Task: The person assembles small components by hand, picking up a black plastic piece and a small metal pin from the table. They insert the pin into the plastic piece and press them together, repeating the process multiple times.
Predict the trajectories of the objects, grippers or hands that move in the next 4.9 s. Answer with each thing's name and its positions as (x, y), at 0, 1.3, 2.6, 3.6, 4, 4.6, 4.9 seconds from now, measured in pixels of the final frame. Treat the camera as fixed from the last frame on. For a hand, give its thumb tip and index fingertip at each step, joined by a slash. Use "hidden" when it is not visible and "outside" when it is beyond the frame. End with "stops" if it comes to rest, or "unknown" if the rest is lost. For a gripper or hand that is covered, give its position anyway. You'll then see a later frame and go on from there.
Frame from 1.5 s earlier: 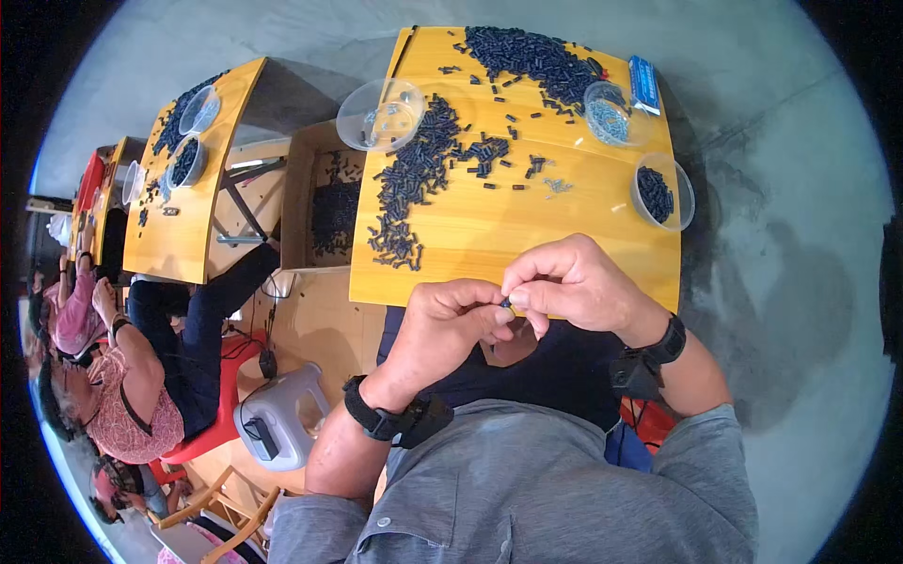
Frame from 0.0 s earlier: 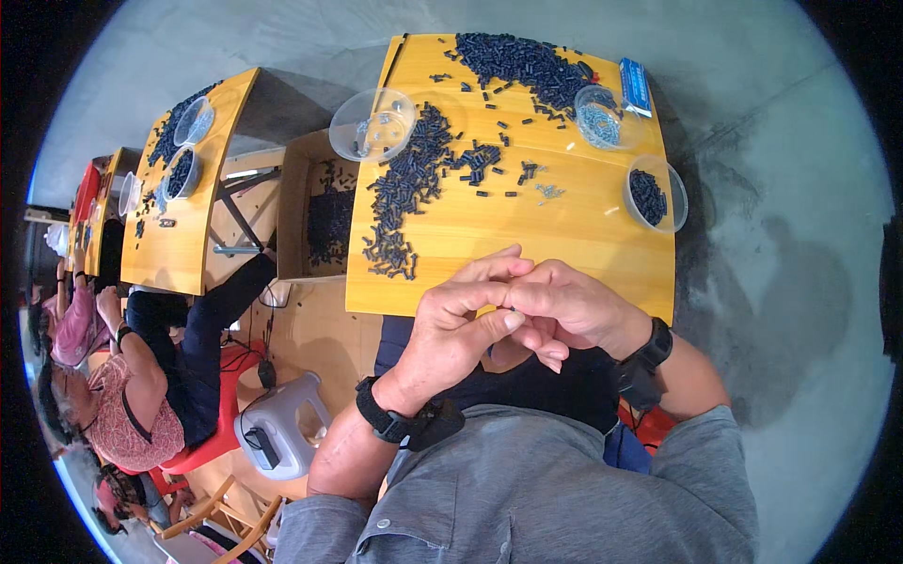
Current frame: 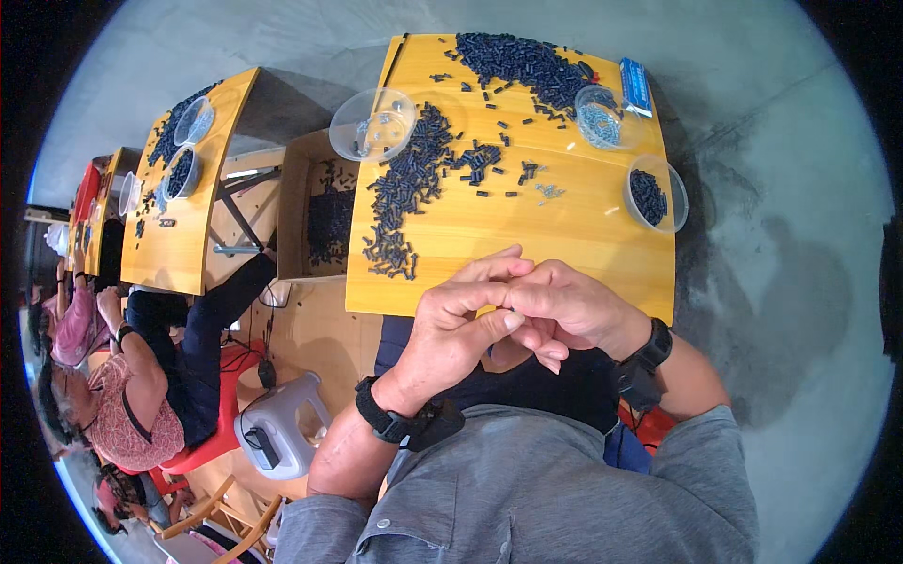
left hand: (520, 317)/(535, 300) (506, 321)/(517, 319) (481, 317)/(495, 313) (488, 332)/(498, 324) (492, 330)/(502, 333) (495, 352)/(505, 359) (500, 336)/(512, 343)
right hand: (516, 284)/(513, 330) (499, 281)/(518, 340) (502, 272)/(491, 344) (507, 303)/(501, 310) (500, 317)/(502, 315) (501, 352)/(526, 348) (499, 326)/(520, 333)

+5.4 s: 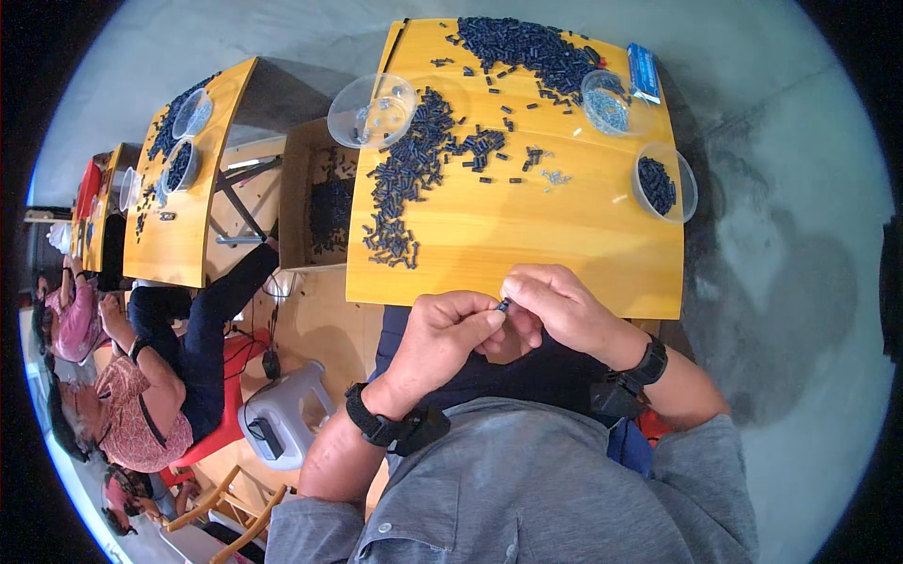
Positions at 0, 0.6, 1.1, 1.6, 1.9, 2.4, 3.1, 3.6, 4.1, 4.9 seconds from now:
black plastic piece: (502, 305) (497, 314) (495, 338) hidden hidden hidden hidden (487, 263) stops
left hand: (496, 314)/(504, 322) (481, 314)/(495, 330) (486, 341)/(492, 352) (491, 353)/(502, 367) (484, 366)/(494, 381) (484, 362)/(491, 374) (489, 329)/(492, 344) (485, 269)/(493, 271) (485, 272)/(485, 269) (484, 277)/(484, 274)
right hand: (510, 285)/(510, 314) (515, 310)/(504, 308) (515, 346)/(528, 339) (518, 358)/(538, 355) (513, 372)/(533, 366) (507, 370)/(524, 359) (501, 337)/(518, 328) (582, 159)/(592, 140) (607, 120)/(619, 106) (599, 156)/(597, 146)

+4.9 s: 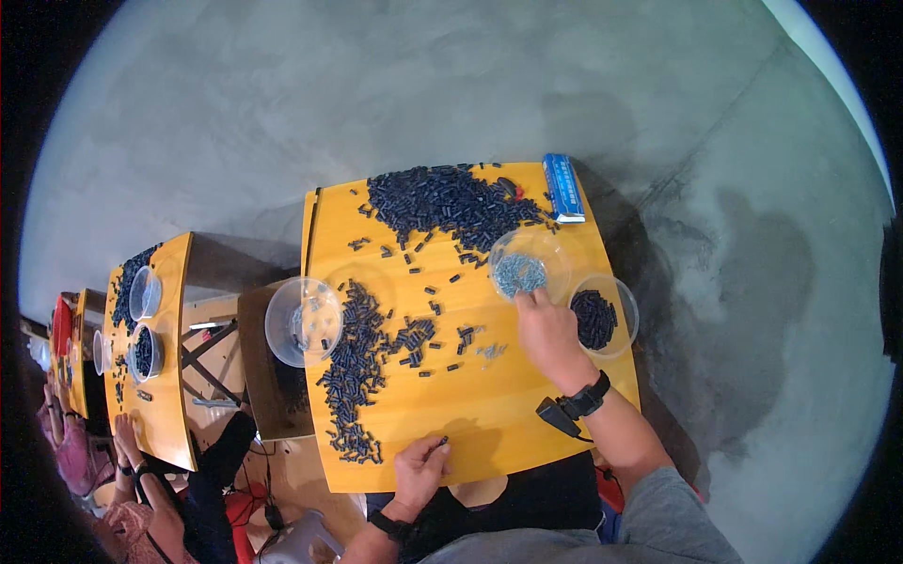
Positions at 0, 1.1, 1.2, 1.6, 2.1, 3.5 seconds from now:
black plastic piece: (443, 440) (448, 471) (449, 474) (458, 477) (456, 472) (426, 440)
left hand: (446, 448)/(445, 444) (437, 473)/(451, 486) (438, 476)/(454, 489) (451, 480)/(465, 476) (454, 477)/(465, 471) (422, 446)/(429, 444)
right hand: (530, 312)/(526, 301) (459, 474)/(460, 472) (461, 477)/(462, 475) (468, 479)/(467, 476) (463, 471)/(465, 470) (439, 363)/(447, 365)

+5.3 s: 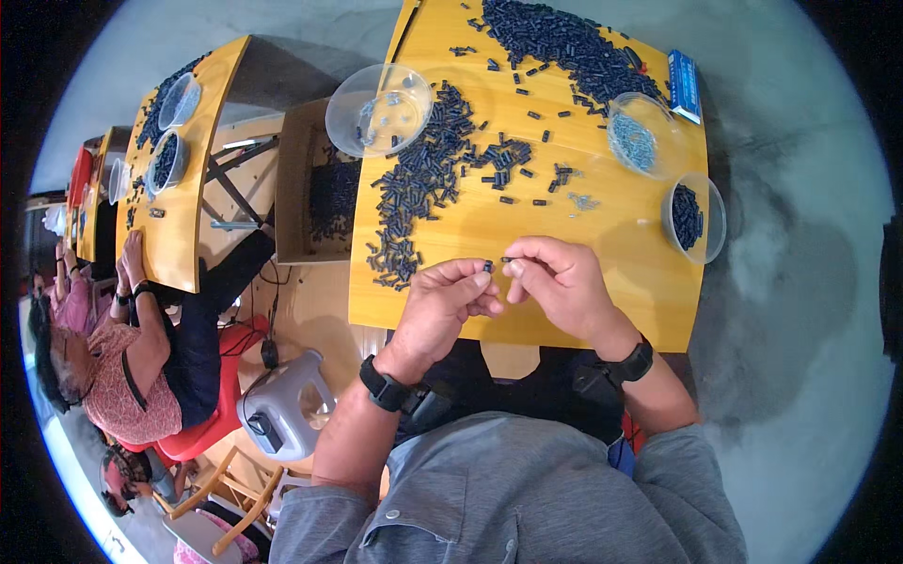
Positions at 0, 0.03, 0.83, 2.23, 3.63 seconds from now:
black plastic piece: (487, 266) (487, 267) (494, 267) (498, 271) (506, 326)
thin black plastic piece: (506, 259) (507, 260) (502, 270) (542, 212) (541, 212)
left hand: (479, 275)/(490, 270) (479, 275)/(491, 270) (490, 278)/(499, 272) (491, 283)/(497, 271) (498, 326)/(511, 340)
right hand: (519, 264)/(512, 262) (519, 266)/(511, 264) (517, 275)/(510, 270) (545, 219)/(547, 211) (523, 336)/(539, 325)

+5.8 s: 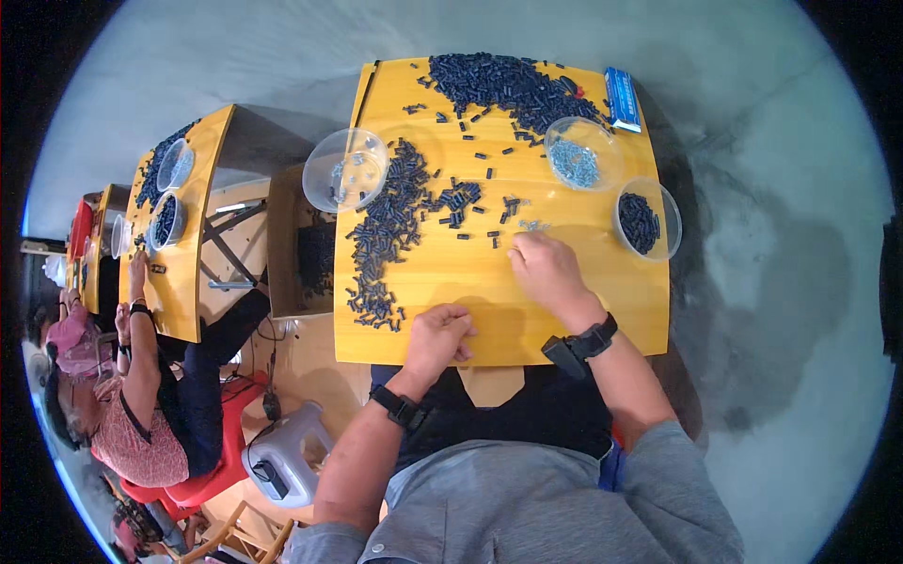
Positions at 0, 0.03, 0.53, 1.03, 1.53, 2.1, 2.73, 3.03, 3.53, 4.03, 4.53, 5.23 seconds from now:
black plastic piece: (494, 234) (494, 234) (494, 234) (494, 232) (475, 300) (453, 309) (459, 327) stops
small metal pin: hidden hidden hidden hidden hidden hidden hidden (524, 248) (499, 276) (470, 334) stops
left hand: (467, 318)/(468, 314) (466, 318)/(468, 313) (469, 319)/(470, 315) (462, 318)/(466, 312) (474, 315)/(481, 299) (454, 316)/(463, 314) (460, 331)/(463, 330) (459, 334)/(459, 332) (466, 336)/(466, 334) (466, 348)/(469, 339) (468, 346)/(473, 336) (456, 340)/(462, 336)
right hand: (520, 251)/(525, 250) (516, 251)/(522, 250) (508, 234)/(507, 232) (503, 237)/(503, 234) (486, 309)/(484, 297) (475, 324)/(476, 319) (527, 244)/(532, 238) (531, 245)/(528, 246) (518, 274)/(506, 272) (486, 327)/(476, 331) (488, 328)/(480, 335) (490, 328)/(476, 329)

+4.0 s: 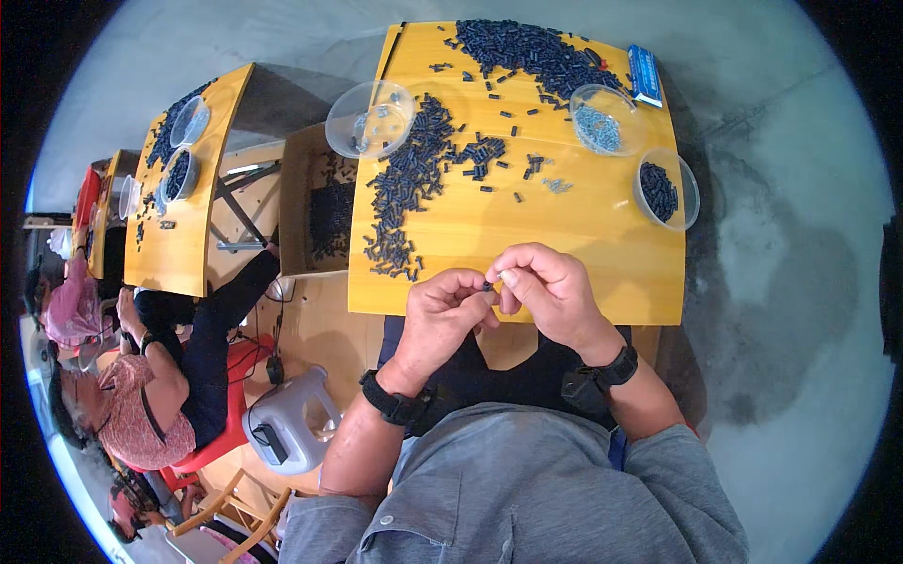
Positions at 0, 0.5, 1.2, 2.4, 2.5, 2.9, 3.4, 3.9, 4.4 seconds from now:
right hand: (511, 271)/(501, 275) (514, 271)/(505, 279) (515, 272)/(500, 273) (499, 289)/(496, 284) (498, 289)/(495, 283) (505, 287)/(504, 284) stops

